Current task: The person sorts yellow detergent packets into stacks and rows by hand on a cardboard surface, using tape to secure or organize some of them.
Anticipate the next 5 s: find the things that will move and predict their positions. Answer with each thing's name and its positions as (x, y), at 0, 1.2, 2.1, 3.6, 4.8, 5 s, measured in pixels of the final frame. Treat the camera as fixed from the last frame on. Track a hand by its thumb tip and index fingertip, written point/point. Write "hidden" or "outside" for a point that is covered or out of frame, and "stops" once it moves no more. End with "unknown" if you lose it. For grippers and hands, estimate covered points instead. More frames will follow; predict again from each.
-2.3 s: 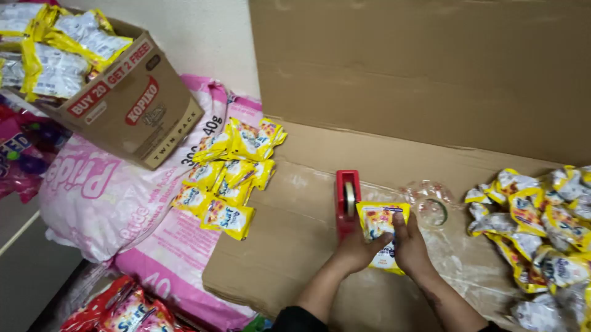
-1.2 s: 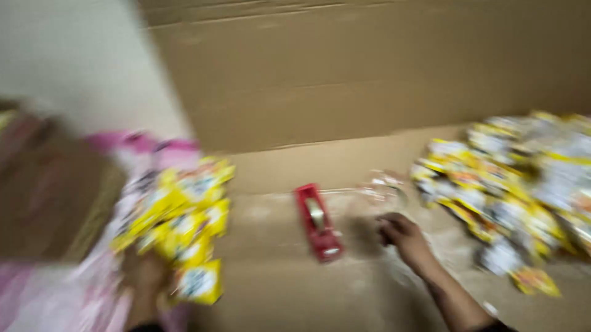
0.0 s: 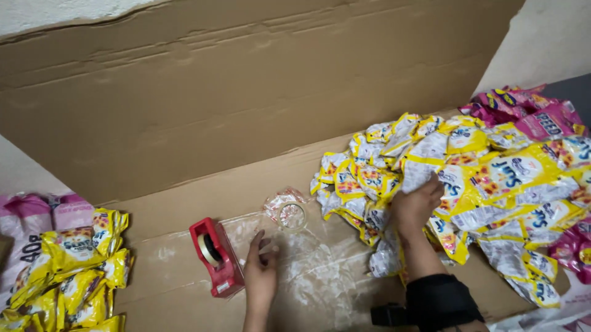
strip of yellow Surf detergent packets: (421, 171) (328, 215) (237, 251) (303, 270) (314, 226) (313, 227)
left hand: (273, 253)/(260, 233) (282, 248)/(282, 236) (186, 254)/(176, 240) (285, 240)/(281, 226) (310, 269)/(312, 256) (288, 260)/(292, 248)
right hand: (404, 190)/(436, 174) (330, 227)/(324, 230) (308, 281)/(296, 271) (318, 237)/(317, 222) (317, 209)/(310, 218) (318, 203)/(315, 212)

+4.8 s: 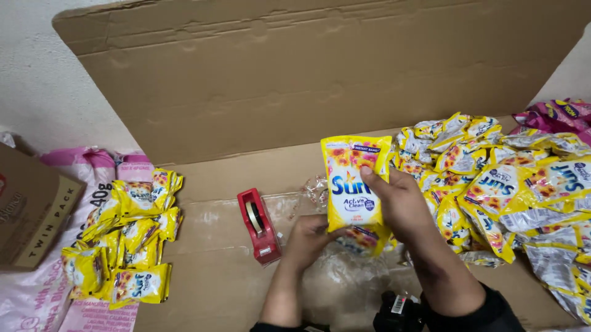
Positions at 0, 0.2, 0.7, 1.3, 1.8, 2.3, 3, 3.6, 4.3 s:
strip of yellow Surf detergent packets: (356, 192) (354, 193) (345, 232) (332, 225) (332, 192) (343, 215) (329, 219) (329, 216) (338, 209)
left hand: (346, 232)/(348, 222) (326, 221)/(331, 212) (329, 226)/(337, 204) (322, 211)/(327, 203) (301, 184)/(311, 169) (325, 225)/(331, 218) (325, 216)/(316, 202) (323, 199)/(325, 186) (308, 197)/(295, 177)
right hand: (365, 172)/(356, 181) (364, 169)/(359, 179) (357, 181)/(339, 195) (341, 198)/(340, 200) (342, 187)/(334, 185) (350, 178)/(340, 189) (345, 197)/(341, 204) (346, 193)/(346, 202) (351, 193)/(341, 196)

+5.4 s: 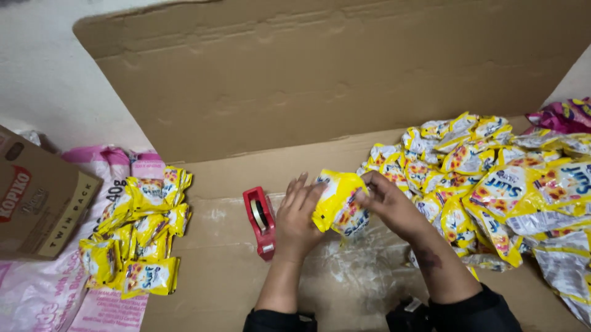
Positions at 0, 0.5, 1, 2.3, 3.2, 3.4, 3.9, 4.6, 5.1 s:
strip of yellow Surf detergent packets: (341, 203) (333, 210) (307, 193) (323, 216) (348, 221) (341, 216) (342, 219) (314, 255) (300, 263)
left hand: (326, 209)/(324, 182) (317, 195)/(326, 184) (274, 180)/(283, 168) (308, 200)/(321, 189) (342, 226)/(334, 186) (333, 210)/(333, 202) (335, 222)/(334, 213) (268, 245)/(278, 254) (275, 240)/(274, 239)
right hand: (358, 195)/(355, 191) (345, 196)/(350, 191) (353, 237)/(342, 216) (319, 207)/(310, 187) (346, 204)/(328, 222) (357, 196)/(340, 197) (361, 195)/(343, 207) (322, 242)/(312, 244) (305, 253)/(297, 256)

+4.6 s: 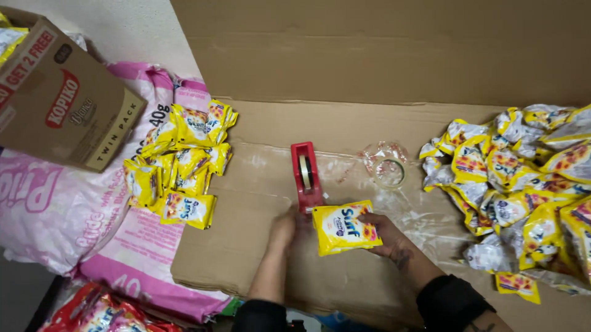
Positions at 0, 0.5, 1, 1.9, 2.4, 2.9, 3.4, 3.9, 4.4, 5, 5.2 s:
strip of yellow Surf detergent packets: (346, 228) (328, 232) (321, 226) (307, 225) (310, 222) (312, 228) (315, 236) (314, 239) (311, 230) (317, 234) (316, 235)
left hand: (301, 206)/(308, 218) (306, 203)/(305, 202) (309, 211)/(307, 216) (308, 244)/(302, 246) (296, 248)/(285, 237) (303, 225)/(302, 219) (306, 250)/(299, 225) (302, 252)/(298, 228) (290, 232)/(295, 228) (310, 239)/(308, 231) (311, 242)/(307, 227)
right hand: (359, 217)/(346, 216) (337, 224)/(327, 225) (328, 222)/(319, 221) (317, 220)/(309, 218) (319, 217)/(309, 216) (322, 232)/(312, 227) (329, 248)/(318, 228) (325, 254)/(322, 227) (333, 244)/(324, 227) (329, 216)/(329, 216) (326, 215)/(326, 217)

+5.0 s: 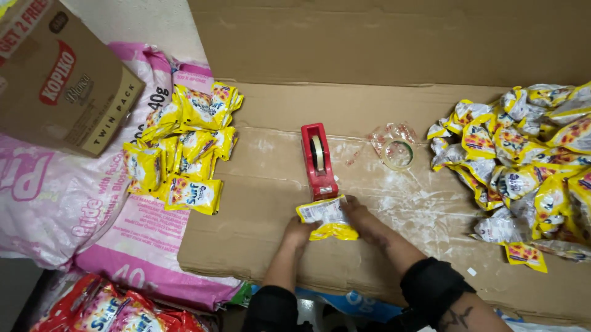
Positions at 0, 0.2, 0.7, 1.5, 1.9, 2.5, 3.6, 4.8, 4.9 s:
strip of yellow Surf detergent packets: (328, 219) (328, 219) (328, 222) (330, 227) (329, 232) (329, 223) (333, 221) (331, 222) (329, 224)
left hand: (321, 224)/(318, 217) (323, 227)/(317, 212) (325, 215)/(322, 208) (325, 227)/(319, 216) (306, 203)/(324, 208) (298, 205)/(318, 225) (321, 222)/(308, 204) (303, 199)/(331, 226) (314, 201)/(331, 216)
right hand: (341, 200)/(341, 200) (340, 198)/(338, 201) (339, 208)/(340, 201) (335, 232)/(333, 206) (337, 233)/(332, 208) (341, 234)/(335, 203) (343, 204)/(331, 212) (342, 240)/(337, 208) (343, 243)/(333, 212)

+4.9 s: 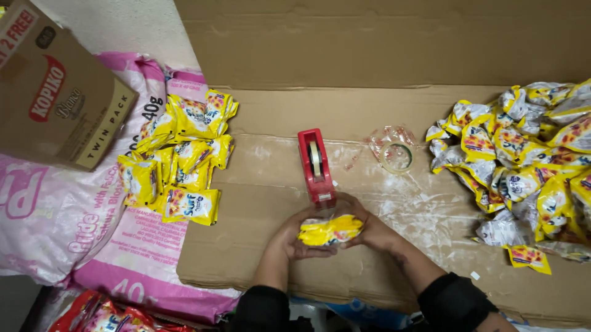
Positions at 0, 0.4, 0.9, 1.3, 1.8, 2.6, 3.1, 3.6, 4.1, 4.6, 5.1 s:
strip of yellow Surf detergent packets: (330, 231) (334, 228) (333, 226) (332, 222) (328, 228) (339, 235) (343, 233) (344, 236) (390, 218) (450, 206) (439, 174)
left hand: (314, 207)/(332, 222) (327, 232)/(319, 210) (328, 226)/(326, 213) (302, 213)/(315, 224) (317, 224)/(314, 211) (328, 206)/(329, 206) (331, 203)/(330, 204) (330, 216)/(324, 219) (366, 196)/(372, 192) (434, 181)/(430, 181) (456, 179)/(445, 169)
right hand: (345, 249)/(334, 218) (356, 213)/(348, 200) (342, 229)/(336, 211) (342, 237)/(339, 208) (351, 220)/(341, 204) (347, 236)/(335, 224) (346, 235)/(336, 224) (352, 237)/(341, 221) (406, 233)/(388, 199) (467, 220)/(448, 180) (496, 139)/(464, 139)

